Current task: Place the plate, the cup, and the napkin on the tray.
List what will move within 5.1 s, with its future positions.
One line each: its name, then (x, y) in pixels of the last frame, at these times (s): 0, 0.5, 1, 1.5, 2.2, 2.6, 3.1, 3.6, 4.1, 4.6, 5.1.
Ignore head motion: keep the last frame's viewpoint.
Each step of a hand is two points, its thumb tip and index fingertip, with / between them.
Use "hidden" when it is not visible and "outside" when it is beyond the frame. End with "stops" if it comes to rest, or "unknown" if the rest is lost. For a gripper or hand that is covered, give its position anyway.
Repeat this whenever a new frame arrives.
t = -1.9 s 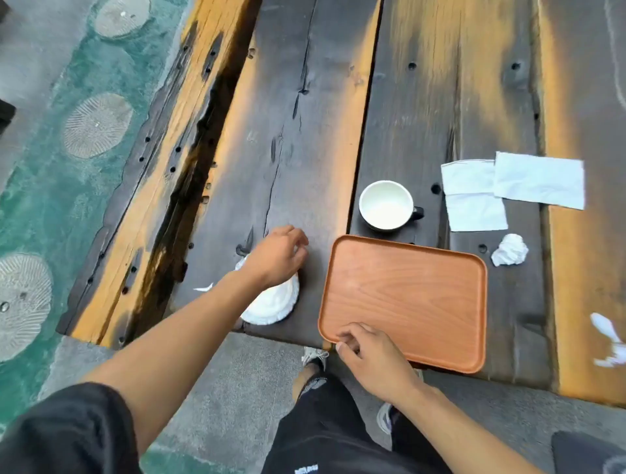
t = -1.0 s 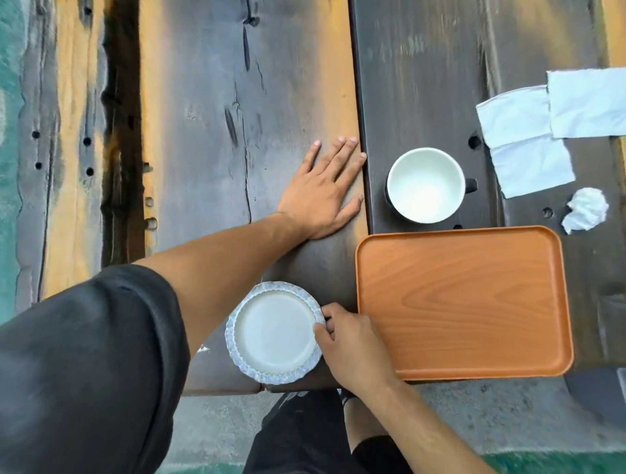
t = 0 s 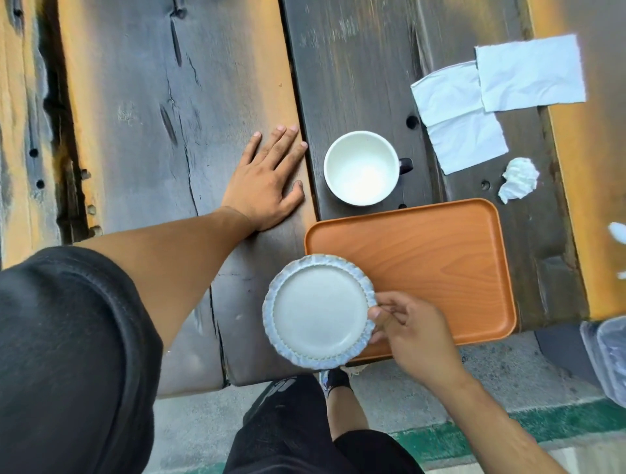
white plate with blue rim: (319, 312) (351, 271) (356, 294) (356, 316) stops
cup with black handle: (362, 169) (362, 169) (362, 169) (362, 169) (362, 169) (362, 169) (361, 172) (364, 168) (416, 220) (412, 238) (405, 238)
right hand: (372, 308)/(366, 299) (397, 277)/(395, 269) (403, 292)/(398, 286) (403, 310)/(395, 306) (419, 222)/(421, 204) (407, 172)/(395, 152) (401, 185)/(401, 186) (406, 178)/(410, 198) (456, 238)/(456, 261) (448, 257)/(447, 278) (439, 258)/(434, 277)

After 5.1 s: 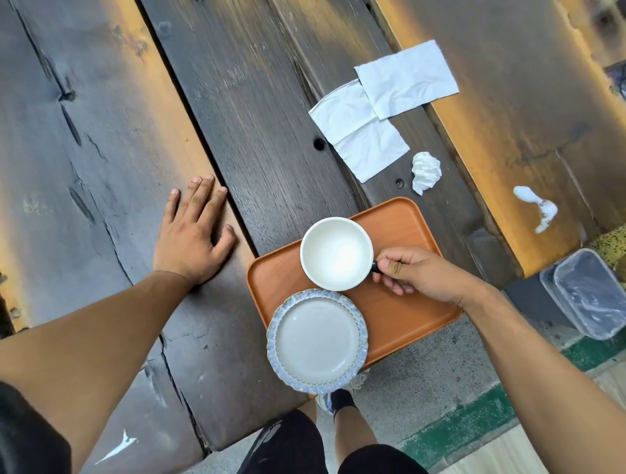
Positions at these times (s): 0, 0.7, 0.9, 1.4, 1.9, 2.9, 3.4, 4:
crumpled white napkin: (425, 172) (425, 172) (425, 172) (425, 172) (425, 172) (412, 214) (394, 238) (405, 218)
left hand: (226, 224)/(217, 186) (266, 186)/(244, 156) (296, 163)/(274, 129) (300, 161)/(281, 126) stops
right hand: (376, 262)/(376, 281) (437, 231)/(422, 250) (447, 209)/(428, 231) (431, 132)/(423, 128) (422, 99)/(413, 95) (404, 231)/(400, 210) (397, 253)/(385, 232) (410, 202)/(397, 186)

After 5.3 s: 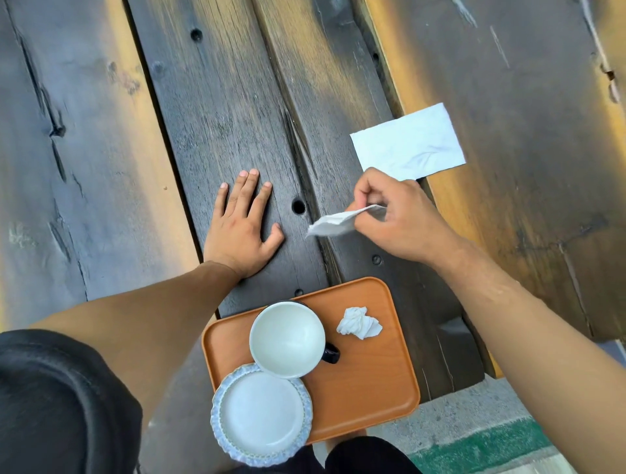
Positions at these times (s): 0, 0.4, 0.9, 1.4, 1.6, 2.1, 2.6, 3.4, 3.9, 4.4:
flat white napkin: (344, 221) (382, 334) (355, 395) (358, 386) (354, 383) (355, 385) (365, 379) stops
flat white napkin: (408, 145) (408, 145) (408, 145) (408, 145) (408, 145) (408, 145) (408, 145) (407, 147) (402, 157) (400, 160)
right hand: (362, 220)/(363, 213) (388, 324)/(379, 312) (348, 380)/(342, 374) (372, 377)/(367, 361) (364, 393)/(360, 372) (369, 390)/(360, 372) (396, 264)/(387, 253) (415, 146)/(422, 142) (412, 155)/(411, 156) (400, 158)/(406, 151)

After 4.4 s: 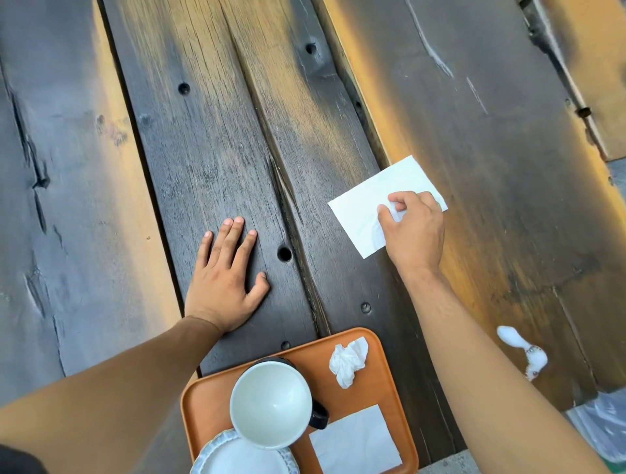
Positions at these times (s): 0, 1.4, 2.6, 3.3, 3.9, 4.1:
flat white napkin: (386, 205) (364, 232) (358, 257) (370, 264) (372, 284) (362, 294)
left hand: (260, 272)/(247, 230) (333, 218)/(335, 200) (345, 227)/(336, 215) (346, 247)/(349, 236) (351, 244)/(349, 258) (354, 269)/(349, 259)
right hand: (385, 204)/(392, 197) (392, 243)/(410, 229) (374, 260)/(385, 237) (395, 267)/(397, 255) (388, 287)/(394, 264) (376, 289)/(383, 278)

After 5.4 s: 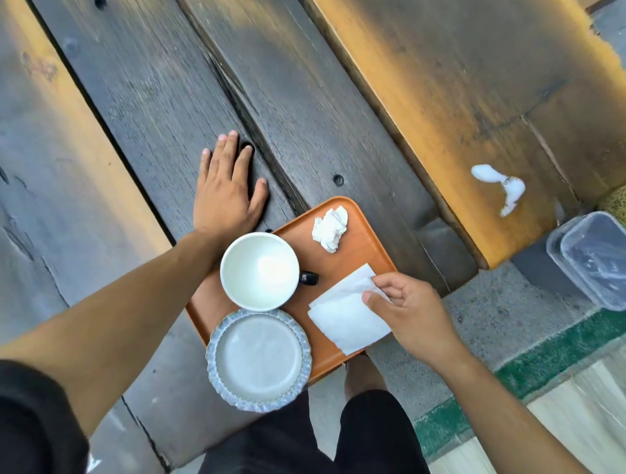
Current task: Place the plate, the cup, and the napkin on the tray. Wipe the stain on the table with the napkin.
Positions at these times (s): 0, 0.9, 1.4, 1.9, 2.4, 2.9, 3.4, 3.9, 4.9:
flat white napkin: (352, 313) (354, 308) (350, 311) (353, 316) (351, 317) (352, 307) (372, 300) (398, 253) (571, 137)
left hand: (259, 179)/(244, 149) (257, 181)/(241, 147) (178, 229)/(170, 213) (199, 400)/(188, 372) (224, 403)/(202, 383) (205, 376)/(177, 359) (190, 361)/(169, 340) (210, 198)/(194, 178) (438, 136)/(438, 97)
right hand: (367, 295)/(363, 285) (378, 294)/(377, 284) (379, 304)/(376, 285) (381, 318)/(370, 310) (359, 298)/(340, 279) (361, 287)/(357, 282) (386, 270)/(379, 269) (414, 234)/(405, 232) (600, 133)/(614, 113)

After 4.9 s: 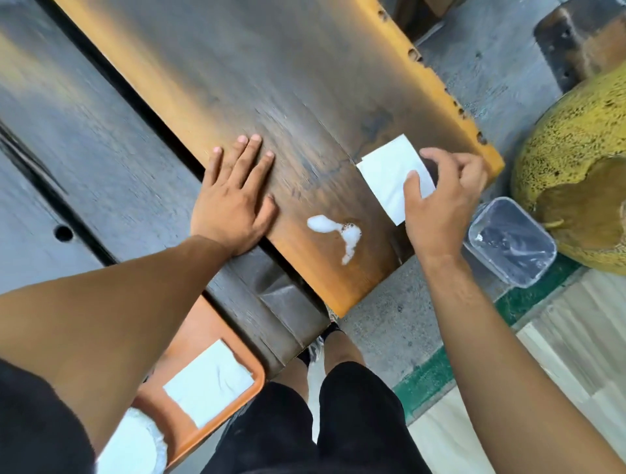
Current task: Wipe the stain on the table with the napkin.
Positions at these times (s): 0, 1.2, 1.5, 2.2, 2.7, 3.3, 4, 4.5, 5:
flat white napkin: (395, 178) (342, 250) (329, 230) (390, 251) (361, 223) (402, 243) (385, 199) (366, 203) (381, 243)
right hand: (417, 175)/(428, 152) (345, 242)/(336, 252) (336, 222)/(323, 230) (388, 252)/(377, 232) (368, 233)/(352, 227) (401, 253)/(398, 242) (390, 201)/(380, 200) (372, 200)/(360, 200) (395, 246)/(381, 247)

